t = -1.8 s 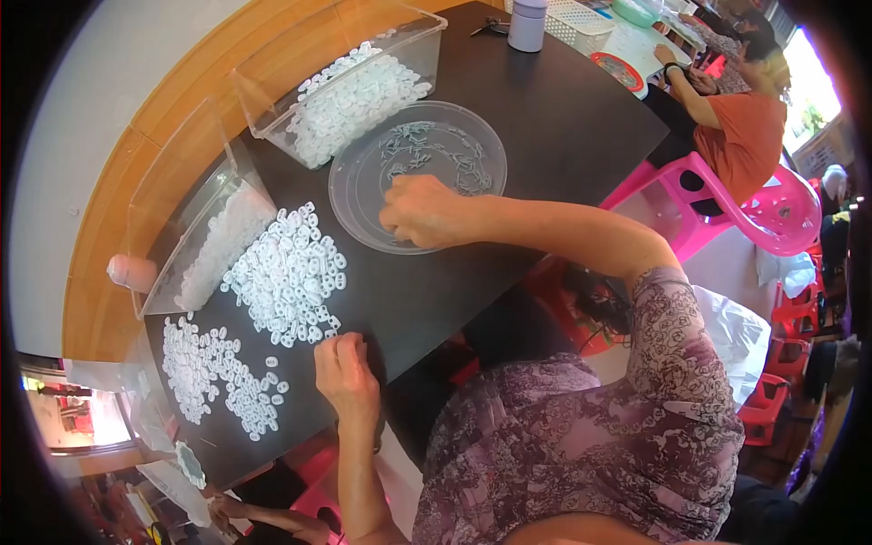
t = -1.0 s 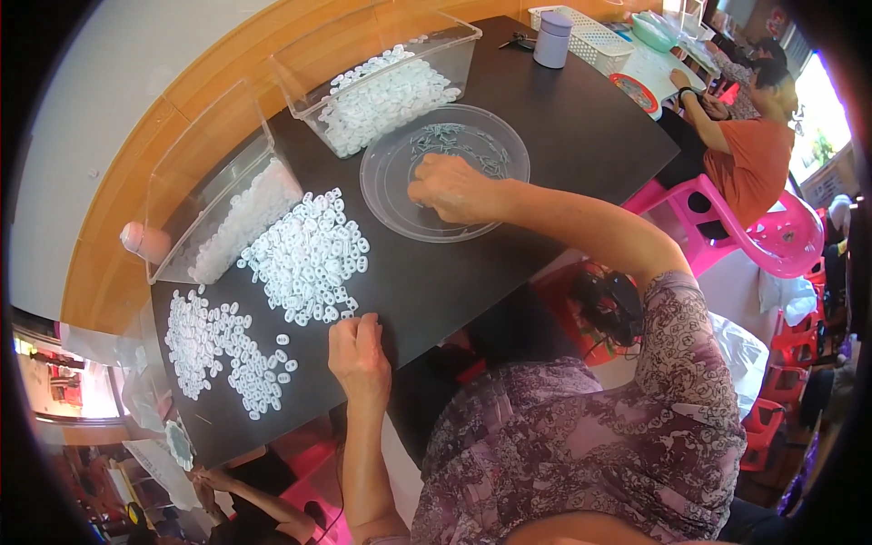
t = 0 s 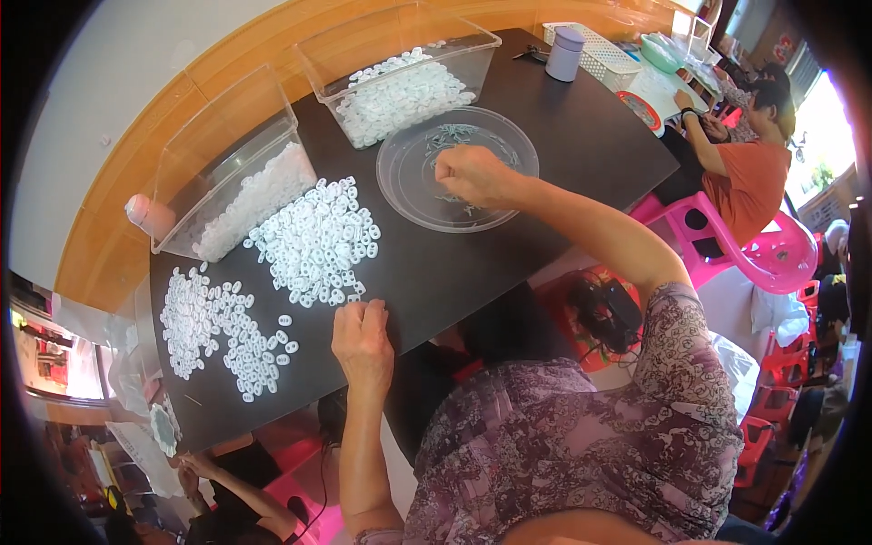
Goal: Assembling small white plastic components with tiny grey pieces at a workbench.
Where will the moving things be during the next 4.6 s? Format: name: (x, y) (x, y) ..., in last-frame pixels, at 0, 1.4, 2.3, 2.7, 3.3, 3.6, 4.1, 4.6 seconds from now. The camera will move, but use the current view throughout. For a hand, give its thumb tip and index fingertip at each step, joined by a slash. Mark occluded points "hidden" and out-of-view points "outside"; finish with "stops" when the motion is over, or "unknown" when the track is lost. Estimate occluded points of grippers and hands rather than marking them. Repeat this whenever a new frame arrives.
white oval plastic component: hidden (377, 346) (366, 348) (362, 347) (350, 348) (351, 347) (350, 348) (344, 345)
tiny grey piece: hidden (381, 344) (375, 346) (367, 345) (356, 343) (357, 343) (356, 344) (350, 341)
white two-hole plastic cover: hidden hidden hidden hidden hidden hidden (348, 281) (356, 316)
left hand: (379, 312)/(380, 305) (380, 347)/(383, 343) (365, 350)/(368, 344) (363, 347)/(367, 344) (347, 348)/(351, 342) (349, 348)/(352, 341) (348, 349)/(350, 342) (340, 345)/(345, 340)
right hand: (448, 180)/(447, 180) (387, 344)/(389, 335) (381, 339)/(378, 336) (373, 341)/(375, 338) (350, 285)/(344, 285) (352, 288)/(344, 287) (353, 281)/(347, 275) (359, 316)/(350, 308)

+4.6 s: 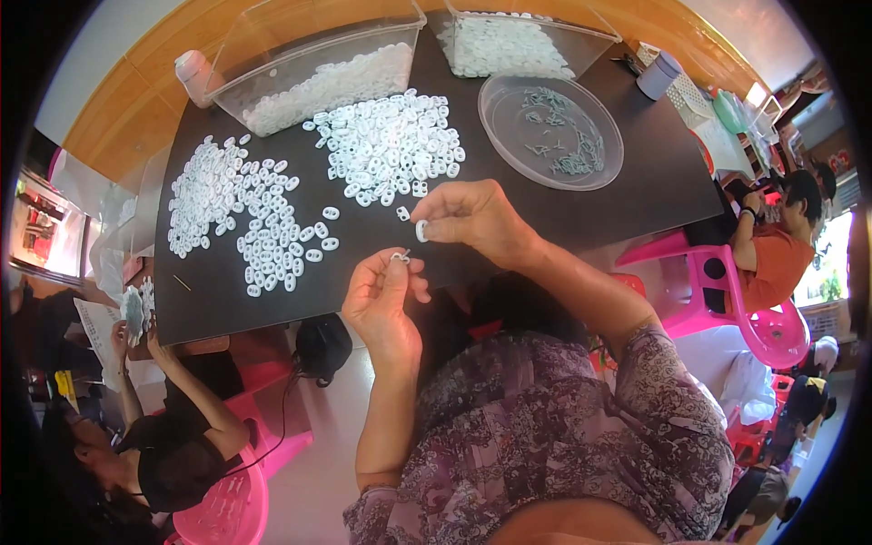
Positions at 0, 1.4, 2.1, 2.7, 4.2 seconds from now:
white oval plastic component: (398, 258) (414, 265) (417, 264) (420, 263) (425, 287)
white two-hole plastic cover: (421, 230) (422, 247) (420, 257) (421, 258) (427, 283)
left hand: (394, 256)/(400, 253) (413, 266)/(411, 259) (419, 266)/(409, 250) (412, 263)/(406, 248) (412, 293)/(415, 276)
right hand: (425, 231)/(417, 220) (431, 242)/(422, 237) (431, 252)/(424, 250) (438, 275)/(421, 255) (437, 288)/(436, 271)

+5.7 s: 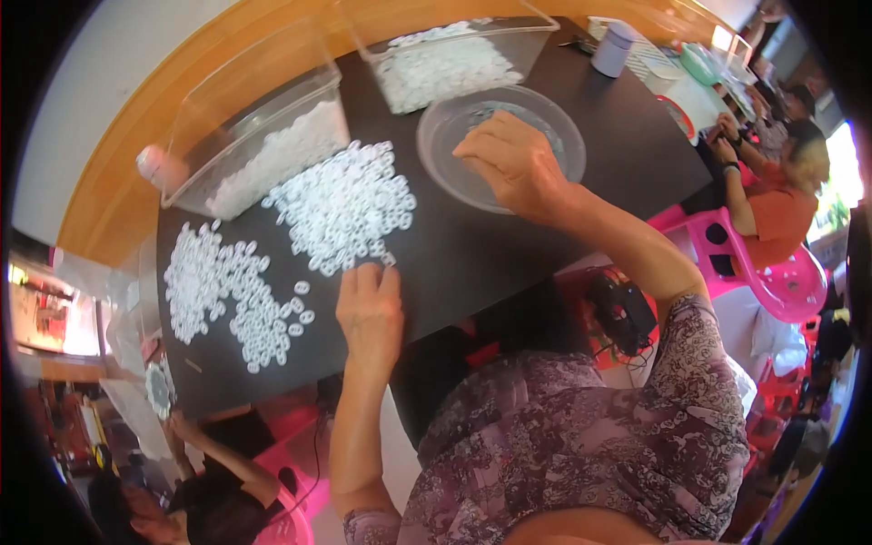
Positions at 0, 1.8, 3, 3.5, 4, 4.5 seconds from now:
white oval plastic component: hidden (394, 313) (393, 328) (386, 330) stops
tiny grey piece: hidden (405, 311) (398, 326) (391, 327) stops
left hand: (384, 290)/(395, 275) (393, 314)/(393, 310) (397, 332)/(397, 327) (386, 334)/(388, 326) (388, 333)/(390, 327) (382, 329)/(384, 323)
right hand: (473, 161)/(467, 153) (419, 307)/(416, 301) (405, 328)/(400, 319) (399, 326)/(395, 317) stops

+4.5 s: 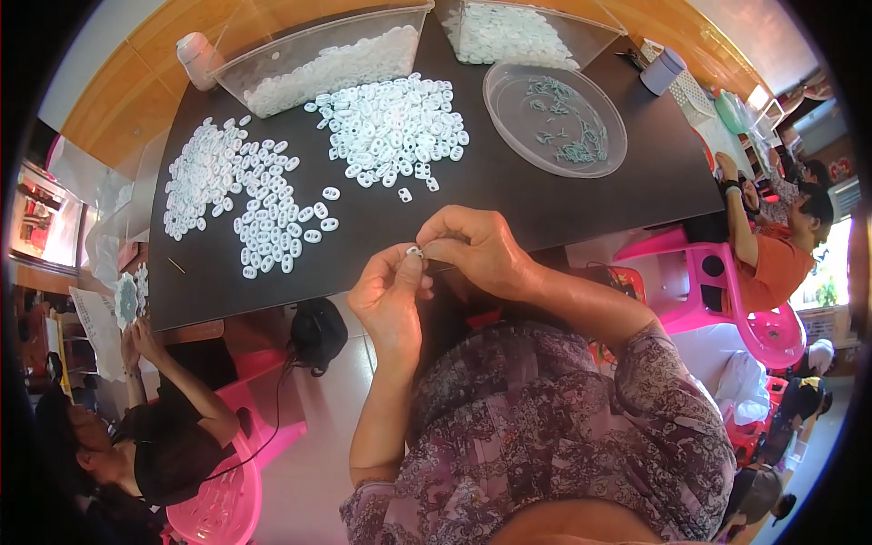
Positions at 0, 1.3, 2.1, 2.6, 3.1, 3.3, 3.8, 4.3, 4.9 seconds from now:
white oval plastic component: (413, 251) hidden (396, 249) (394, 242) (410, 248) (412, 248) (409, 244) (413, 246) (423, 247)
tiny grey piece: (421, 251) hidden (404, 244) (402, 239) (418, 245) (420, 246) (418, 242) (421, 244) (429, 244)
white two-hole plastic cover: hidden hidden hidden (413, 226) (428, 242) (428, 238) (433, 232) (437, 242) (439, 232)
right hand: (432, 246)/(427, 241) (418, 167)/(408, 169) (405, 173)/(394, 175) (424, 232)/(419, 221) (435, 242)/(423, 233) (436, 240)/(423, 232) (443, 233)/(432, 222) (447, 240)/(441, 235) (449, 227)/(442, 228)

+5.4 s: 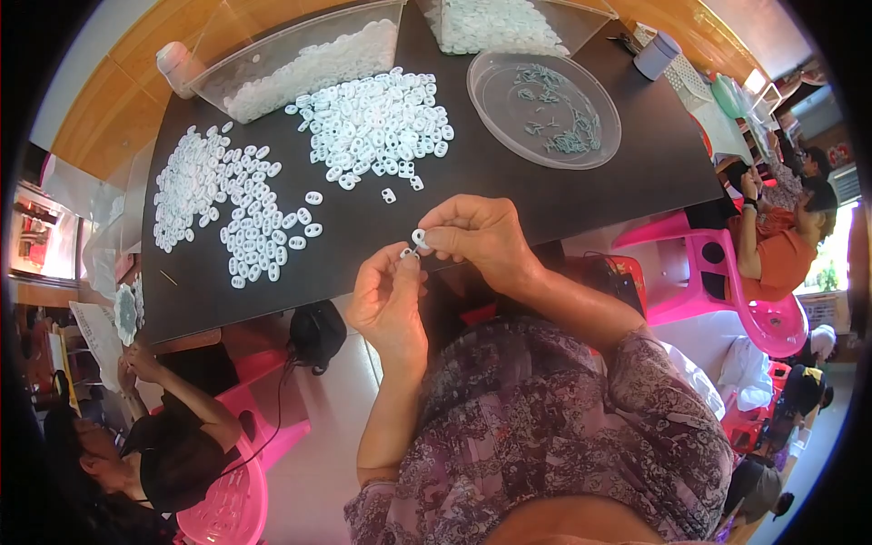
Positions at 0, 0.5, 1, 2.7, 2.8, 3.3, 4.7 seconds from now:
white oval plastic component: (409, 253) (411, 255) (419, 254) (424, 268) (422, 267) (429, 269) hidden
white two-hole plastic cover: (420, 238) (417, 245) (419, 249) (425, 264) (424, 263) (430, 265) hidden
left hand: (409, 257)/(404, 247) (413, 257)/(409, 246) (418, 254)/(414, 238) (411, 271)/(410, 252) (410, 270)/(408, 253) (417, 276)/(417, 260) (361, 224)/(359, 210)
right hand: (430, 235)/(425, 229) (429, 243)/(426, 238) (436, 251)/(422, 241) (437, 274)/(433, 249) (435, 275)/(430, 248) (432, 279)/(437, 250) (534, 34)/(533, 20)

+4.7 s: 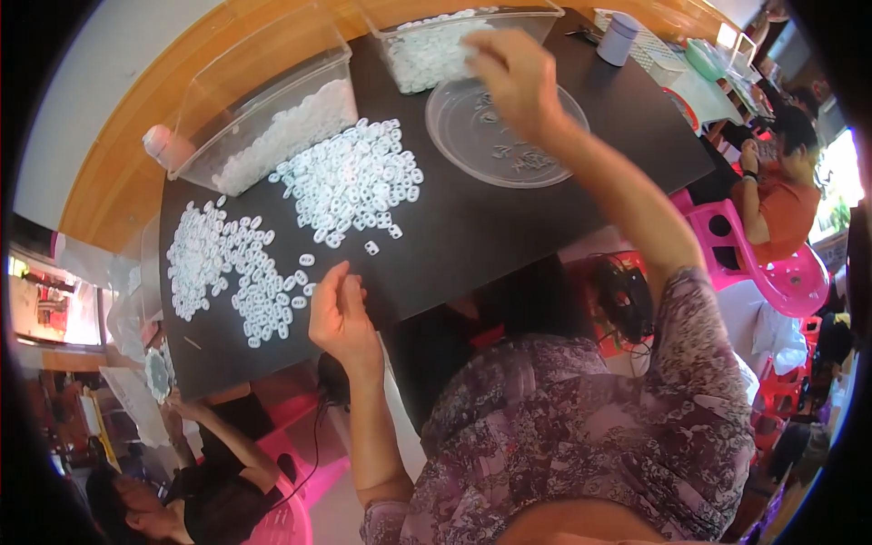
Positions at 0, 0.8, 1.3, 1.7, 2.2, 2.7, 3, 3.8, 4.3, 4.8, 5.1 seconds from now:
white oval plastic component: (371, 248) hidden hidden (395, 271) (408, 273) (408, 287) (406, 288) (391, 295) (390, 296) (382, 296) (371, 291)
tiny grey piece: hidden hidden hidden hidden hidden (416, 284) (416, 286) (400, 290) (400, 291) (388, 287) (381, 285)
left hand: (351, 278)/(347, 265) (363, 259)/(364, 256) (359, 272)/(356, 259) (393, 273)/(391, 274) (403, 272)/(407, 272) (407, 286)/(409, 284) (409, 287)/(412, 286) (395, 295)/(397, 290) (393, 295)/(397, 292) (386, 295)/(388, 290) (372, 290)/(375, 286)
right hand: (472, 62)/(468, 48) (497, 124)/(495, 120) (500, 149)/(501, 148) (490, 160)/(497, 157) (472, 190)/(473, 185) (427, 283)/(425, 277) (424, 283)/(423, 276) (407, 290)/(405, 282) (408, 289)/(407, 284) (402, 284)/(401, 281) (386, 216)/(383, 213)

